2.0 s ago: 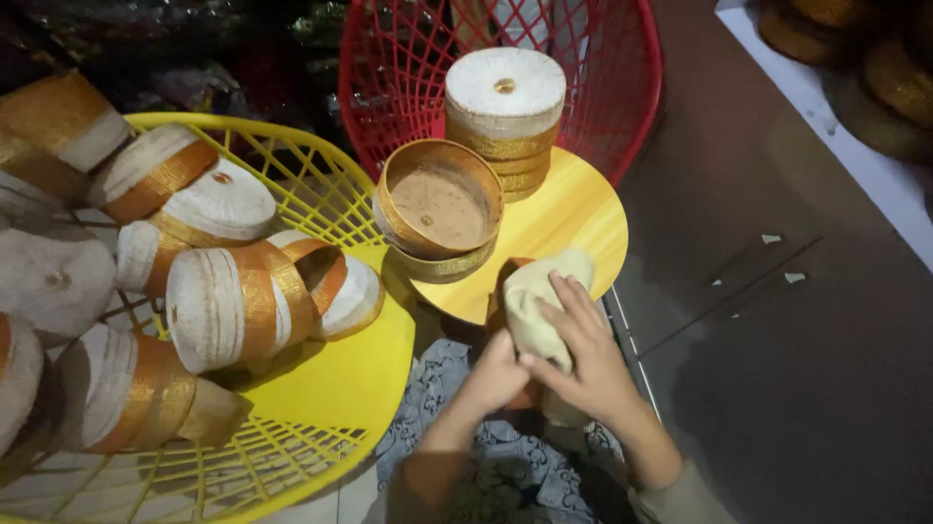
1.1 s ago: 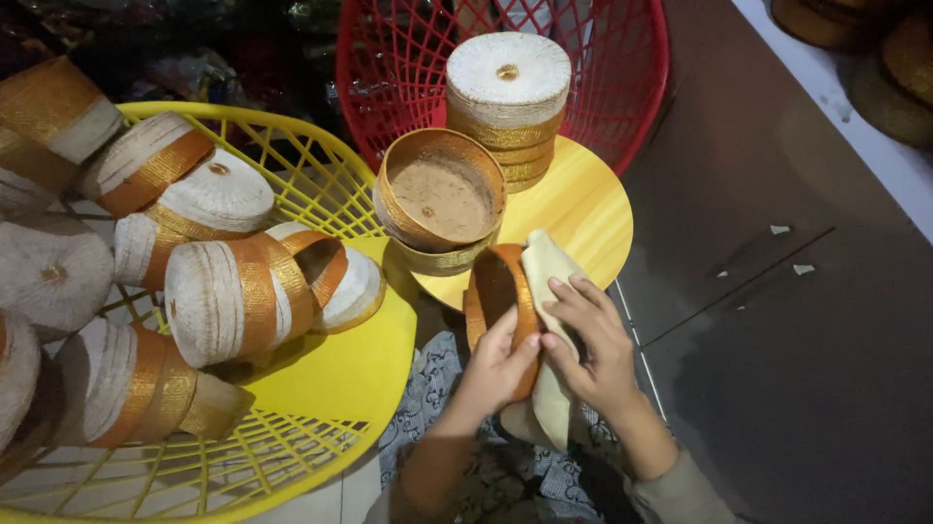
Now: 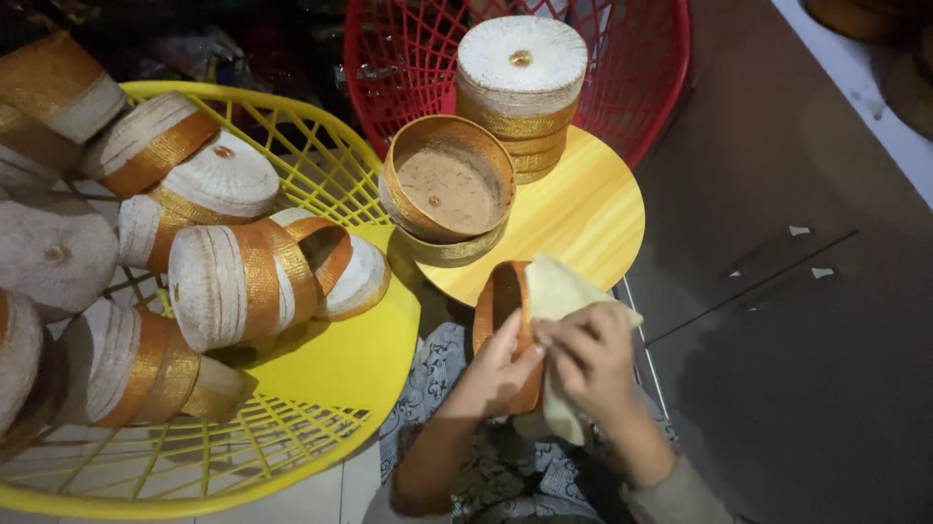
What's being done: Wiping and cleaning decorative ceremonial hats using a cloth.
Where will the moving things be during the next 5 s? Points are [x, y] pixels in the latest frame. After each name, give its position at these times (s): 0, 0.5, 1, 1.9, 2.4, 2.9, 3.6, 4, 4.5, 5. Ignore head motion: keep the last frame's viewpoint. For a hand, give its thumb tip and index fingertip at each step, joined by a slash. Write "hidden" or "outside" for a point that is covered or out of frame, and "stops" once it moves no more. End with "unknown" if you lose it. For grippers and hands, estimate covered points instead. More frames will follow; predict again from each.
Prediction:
white ceremonial hat with orange-gold band: [513, 335] [514, 328] [514, 318] [543, 304] [540, 304] [538, 314] [539, 290] [546, 298] [543, 283] [533, 298]
pale yellow cloth: [569, 320] [570, 317] [574, 302] [601, 301] [599, 306] [591, 316] [600, 301] [602, 297] [603, 289] [587, 310]
left hand: [547, 345]/[551, 307] [547, 344]/[552, 306] [545, 344]/[544, 289] [564, 351]/[568, 310] [557, 365]/[567, 319] [561, 362]/[558, 324] [558, 362]/[565, 316] [556, 358]/[569, 318] [559, 349]/[563, 309] [553, 350]/[558, 314]
right hand: [552, 341]/[544, 327] [543, 350]/[536, 335] [548, 352]/[537, 332] [584, 326]/[578, 311] [577, 322]/[574, 306] [579, 319]/[579, 301] [589, 318]/[589, 300] [585, 319]/[585, 301] [577, 331]/[565, 311] [553, 348]/[547, 327]

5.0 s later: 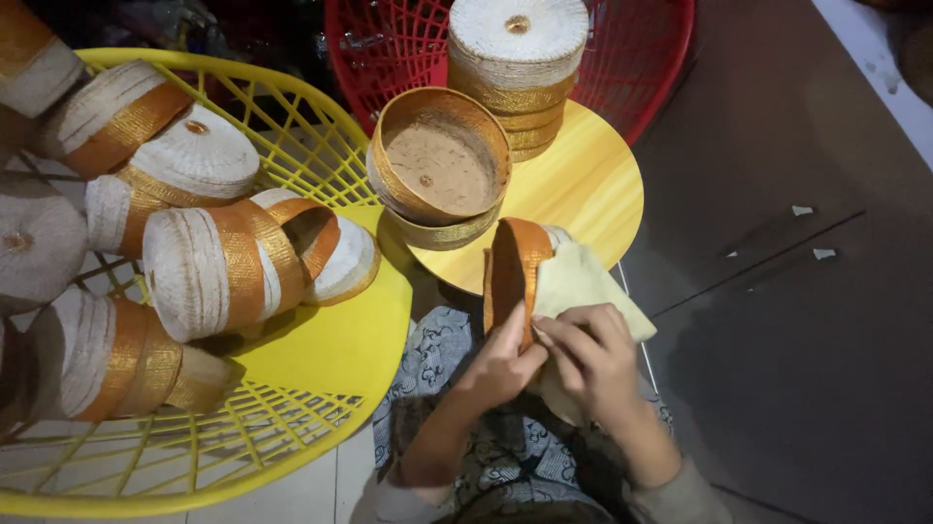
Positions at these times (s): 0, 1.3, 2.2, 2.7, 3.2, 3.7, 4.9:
white ceremonial hat with orange-gold band: [528, 288] [525, 312] [532, 306] [526, 308] [523, 285] [535, 303] [542, 290]
left hand: [547, 342]/[552, 304] [544, 353]/[551, 298] [567, 329]/[569, 284] [552, 328]/[559, 289] [557, 327]/[559, 284] [557, 366]/[570, 331] [563, 358]/[561, 322]
right hand: [547, 341]/[542, 320] [551, 350]/[546, 328] [570, 339]/[561, 318] [560, 332]/[554, 311] [564, 331]/[557, 310] [590, 311]/[593, 291] [589, 318]/[586, 301]

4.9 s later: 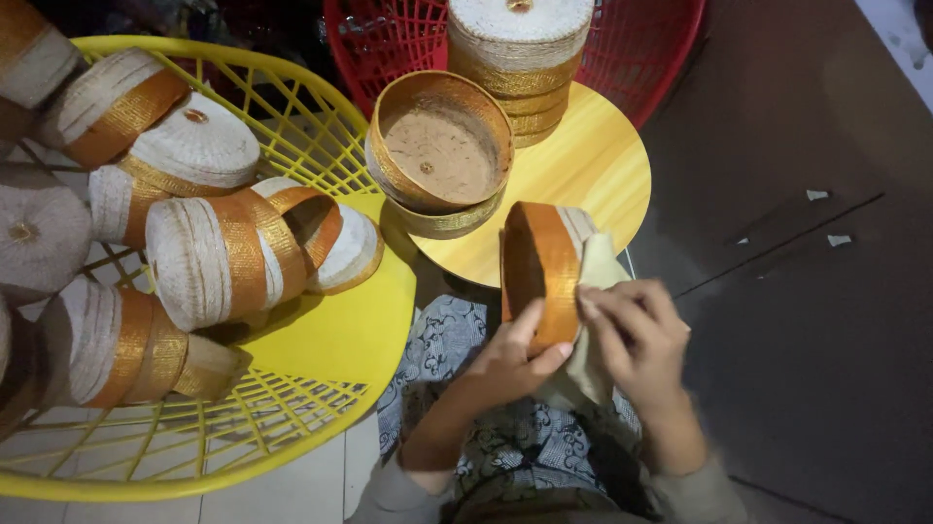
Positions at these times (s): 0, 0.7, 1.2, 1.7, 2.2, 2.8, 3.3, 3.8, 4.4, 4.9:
white ceremonial hat with orange-gold band: [545, 279] [544, 287] [537, 299] [536, 321] [520, 313] [515, 309] [520, 308] [521, 314] [530, 317] [552, 269]
pale yellow cloth: [599, 298] [590, 299] [600, 327] [605, 314] [575, 306] [582, 295] [577, 308] [559, 317] [561, 307] [579, 307]
left hand: [567, 348]/[565, 312] [556, 338]/[560, 292] [557, 369]/[559, 322] [557, 376]/[552, 334] [540, 349]/[550, 301] [547, 334]/[558, 287] [540, 343]/[556, 300] [541, 344]/[550, 301] [542, 358]/[557, 306] [554, 344]/[571, 282]
right hand: [593, 308]/[590, 291] [570, 324]/[566, 305] [602, 295]/[601, 277] [599, 300]/[598, 283] [551, 340]/[544, 324] [540, 341]/[539, 322] [566, 328]/[556, 306] [553, 337]/[541, 317] [554, 332]/[554, 314] [554, 353]/[553, 321]

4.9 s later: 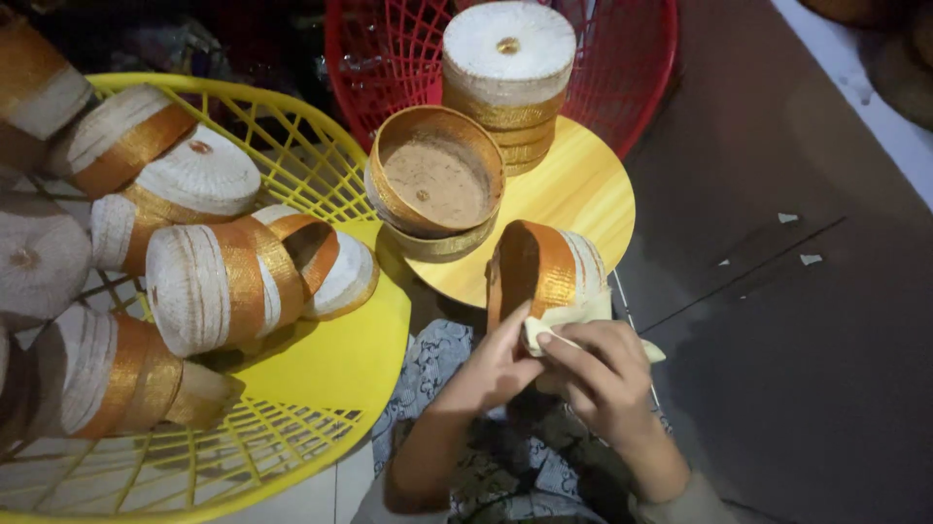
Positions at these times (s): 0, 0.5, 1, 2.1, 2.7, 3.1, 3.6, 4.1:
white ceremonial hat with orange-gold band: [545, 288] [537, 289] [537, 315] [525, 329] [526, 338] [526, 329] [526, 328] [522, 296]
pale yellow cloth: [571, 323] [560, 310] [572, 312] [591, 297] [588, 301] [578, 307] [575, 306] [571, 311]
left hand: [549, 361]/[564, 300] [538, 354]/[546, 302] [551, 373]/[556, 320] [546, 378]/[556, 326] [549, 378]/[558, 324] [543, 364]/[548, 318] stops
right hand: [548, 369]/[547, 337] [537, 345]/[538, 313] [570, 334]/[560, 309] [592, 320]/[586, 291] [590, 325]/[583, 299] [570, 335]/[566, 310] [563, 336]/[561, 316] [566, 339]/[548, 327]

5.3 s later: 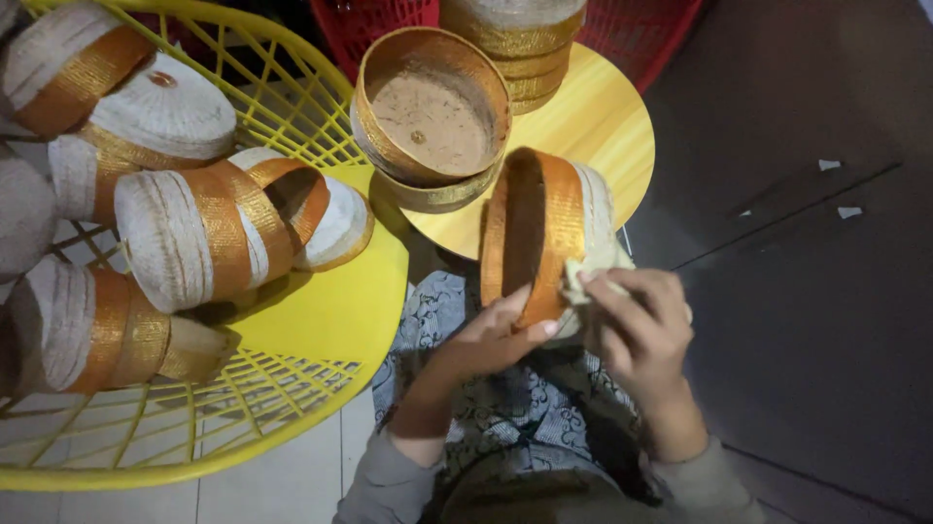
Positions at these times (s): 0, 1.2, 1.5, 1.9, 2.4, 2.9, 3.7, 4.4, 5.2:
white ceremonial hat with orange-gold band: [545, 245] [524, 300] [526, 303] [527, 306] [527, 312] [515, 313] [533, 293] [514, 264] [503, 247]
pale yellow cloth: [589, 285] [578, 279] [588, 274] [593, 272] [570, 285] [557, 301] [594, 274] [565, 302] [530, 284]
left hand: [555, 329]/[566, 277] [538, 334]/[541, 286] [545, 337]/[545, 286] [546, 346]/[561, 296] [540, 336]/[552, 293] [533, 337]/[542, 293] [544, 334]/[550, 280] [499, 290]/[495, 243] [483, 278]/[451, 228]
right hand: [599, 307]/[592, 279] [560, 305]/[555, 289] [576, 298]/[572, 282] [590, 296]/[583, 268] [568, 310]/[555, 289] [556, 336]/[533, 311] [602, 304]/[587, 280] [554, 330]/[546, 320] [527, 315]/[511, 292]

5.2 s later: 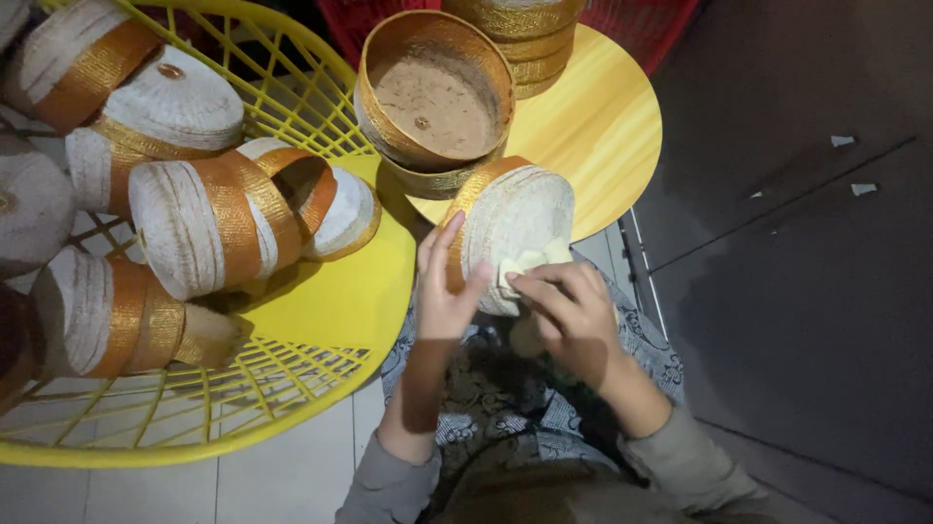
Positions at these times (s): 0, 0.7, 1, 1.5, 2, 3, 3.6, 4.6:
white ceremonial hat with orange-gold band: [509, 236] [529, 238] [534, 235] [526, 231] [531, 238] [518, 281] stops
pale yellow cloth: [536, 271] [552, 259] [571, 231] [582, 210] [567, 226] [554, 258] [556, 253] [548, 272]
left hand: [489, 266]/[456, 217] [517, 291]/[469, 220] [523, 290]/[477, 218] [507, 277]/[463, 210] [506, 274]/[465, 215] [516, 291]/[479, 239] [512, 289]/[480, 242] [501, 272]/[475, 240]
right hand: [533, 302]/[517, 279] [551, 288]/[532, 258] [575, 250]/[563, 228] [593, 229]/[583, 205] [581, 251]/[561, 226] [558, 290]/[537, 263] [559, 281]/[541, 259] [553, 303]/[534, 277]

